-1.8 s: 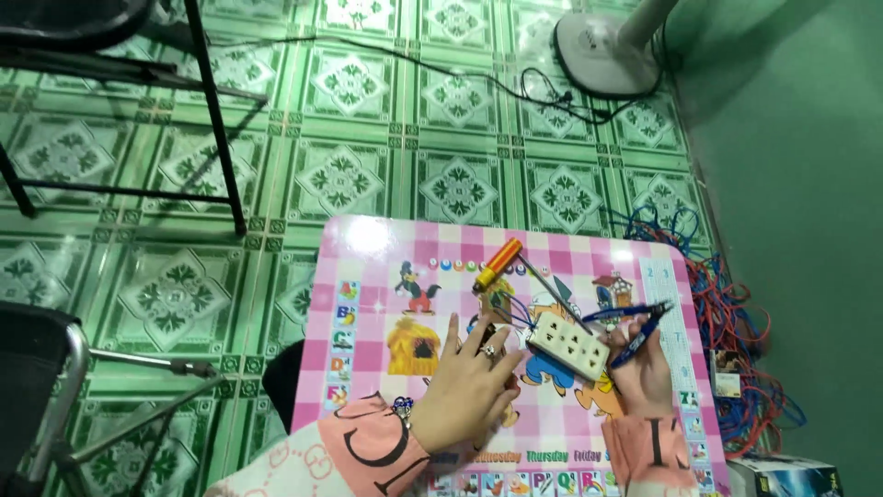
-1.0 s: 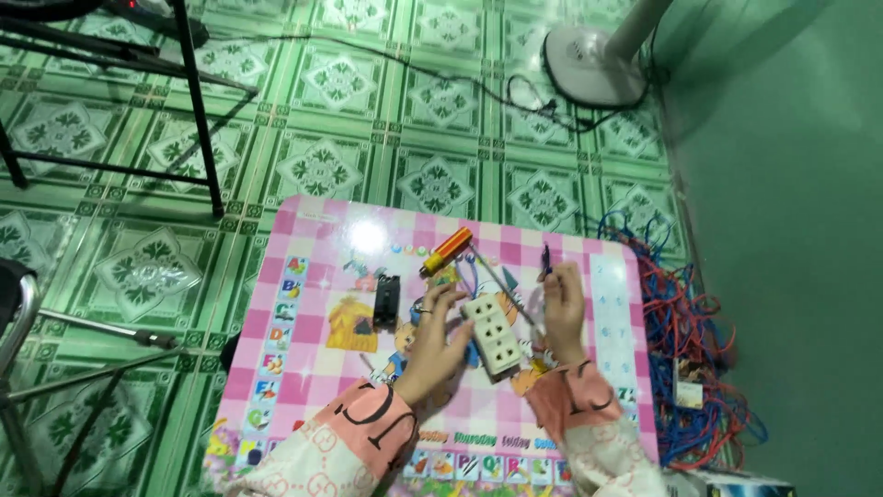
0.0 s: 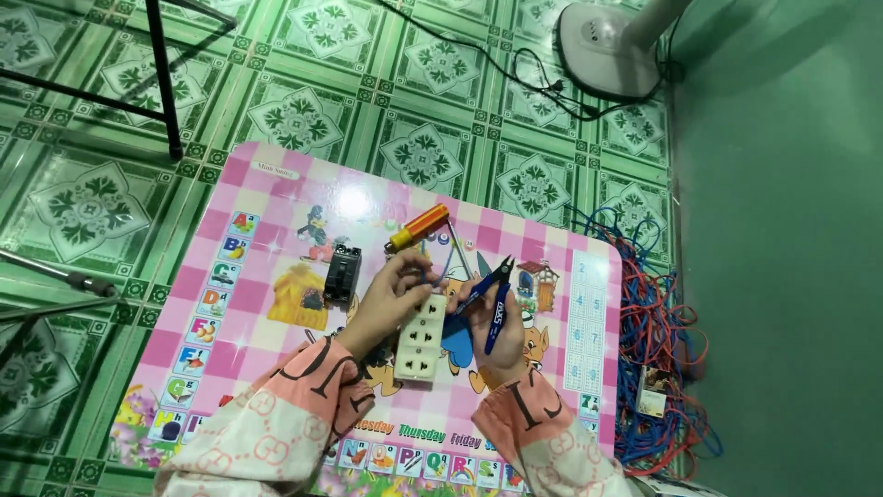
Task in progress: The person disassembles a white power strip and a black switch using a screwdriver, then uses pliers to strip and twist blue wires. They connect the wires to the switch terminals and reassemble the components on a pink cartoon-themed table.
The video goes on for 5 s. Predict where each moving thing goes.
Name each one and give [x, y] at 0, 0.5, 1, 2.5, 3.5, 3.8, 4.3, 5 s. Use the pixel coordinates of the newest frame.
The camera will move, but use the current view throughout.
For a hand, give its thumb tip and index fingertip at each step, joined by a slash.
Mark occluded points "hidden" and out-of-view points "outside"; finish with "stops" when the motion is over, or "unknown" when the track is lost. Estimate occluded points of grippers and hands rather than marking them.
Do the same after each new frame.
white power strip with blue wires: [421, 338] [395, 364] [377, 373] [380, 379] [373, 394] stops
blue-handled pliers: [491, 294] [481, 291] [462, 300] [453, 287] [460, 328] stops
left hand: [429, 292]/[431, 264] [424, 299]/[436, 289] [419, 313]/[429, 312] [415, 305]/[422, 308] [421, 343]/[427, 336] [424, 351]/[429, 340] stops
right hand: [514, 290]/[490, 311] [508, 283]/[472, 272] [479, 295]/[446, 292] [473, 294]/[456, 292] [458, 337]/[448, 309] [458, 340]/[447, 308] [456, 347]/[447, 314] [451, 344]/[450, 313]

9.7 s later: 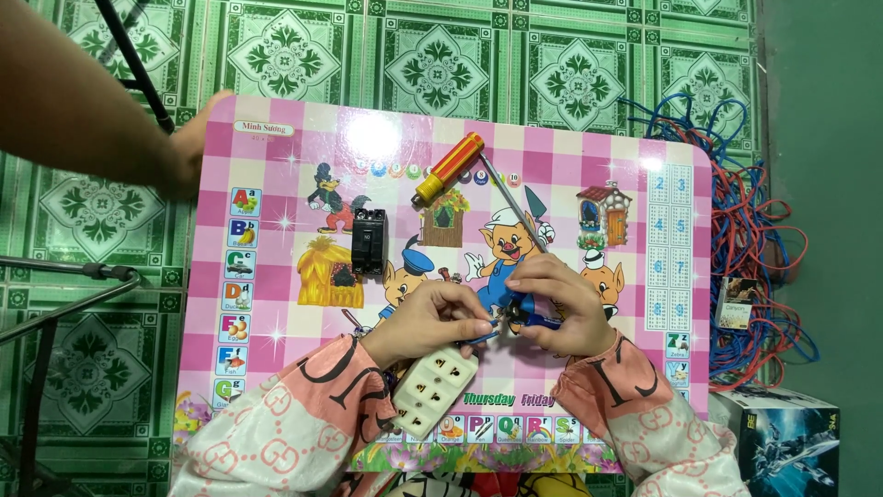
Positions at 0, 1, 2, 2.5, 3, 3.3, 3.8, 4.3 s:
right hand: [517, 329]/[508, 286] [518, 332]/[506, 301] [528, 337]/[508, 308] [533, 333]/[510, 316] [533, 332]/[510, 305] [529, 332]/[509, 303] [529, 332]/[512, 303] [532, 328]/[509, 314]

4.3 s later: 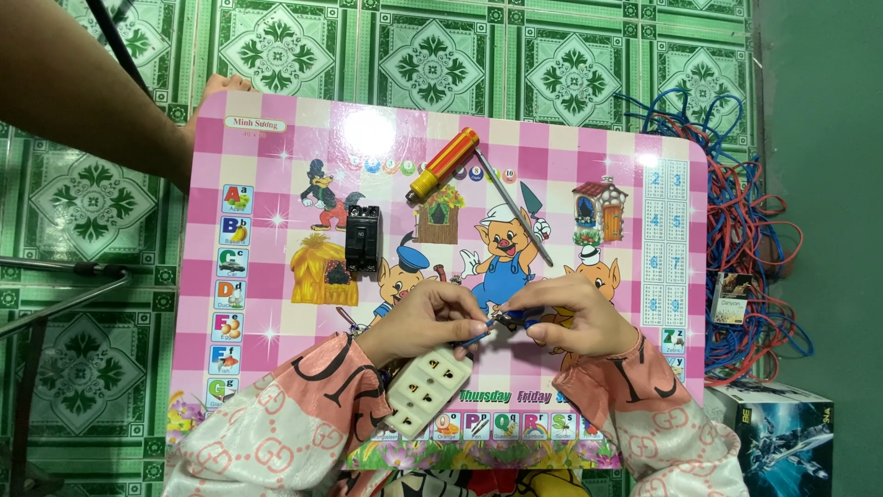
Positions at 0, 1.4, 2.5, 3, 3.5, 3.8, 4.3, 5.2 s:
right hand: [531, 327]/[508, 313] [505, 330]/[517, 289] stops

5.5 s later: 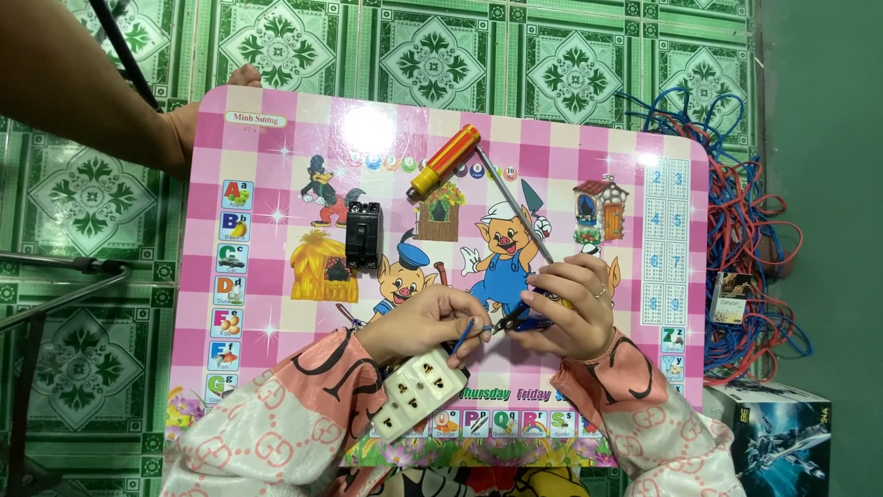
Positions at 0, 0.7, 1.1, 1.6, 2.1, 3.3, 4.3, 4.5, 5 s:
white power strip with blue wires: [419, 393] [417, 394] [417, 392] [419, 392] [434, 376] [428, 393] stops
blue-handled pliers: [528, 313] [528, 315] [524, 316] [525, 312] [521, 297] [525, 322] stops
left hand: [479, 323]/[481, 339] [482, 324]/[482, 340] [481, 325]/[481, 339] [481, 327]/[482, 335] [479, 303]/[482, 301] [489, 327]/[492, 338] stops
right hand: [505, 331]/[520, 292] [508, 330]/[518, 294] [509, 332]/[511, 295] [524, 327]/[513, 296] [501, 303]/[519, 270] [516, 337]/[509, 306] stops

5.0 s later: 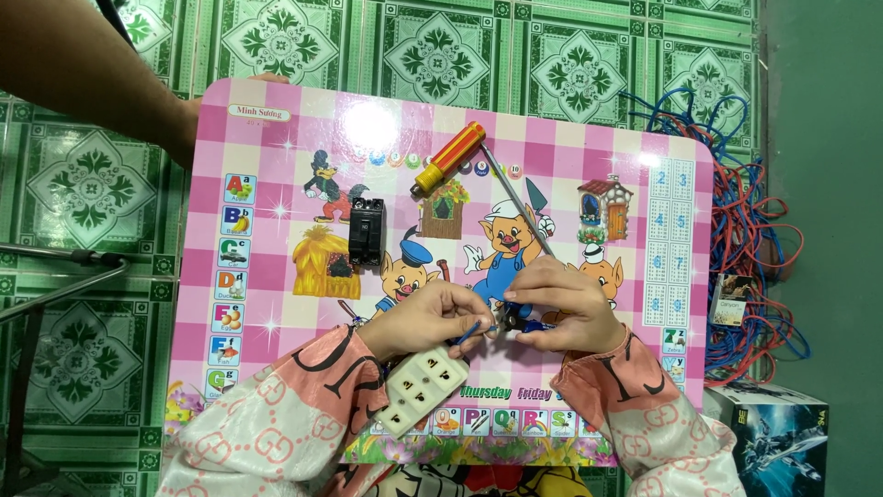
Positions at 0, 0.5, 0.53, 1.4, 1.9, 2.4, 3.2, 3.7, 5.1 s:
left hand: [485, 323]/[488, 335] [482, 311]/[486, 317] [482, 311]/[486, 317] [480, 307]/[484, 315] [481, 305]/[482, 319] [481, 316]/[482, 331] stops

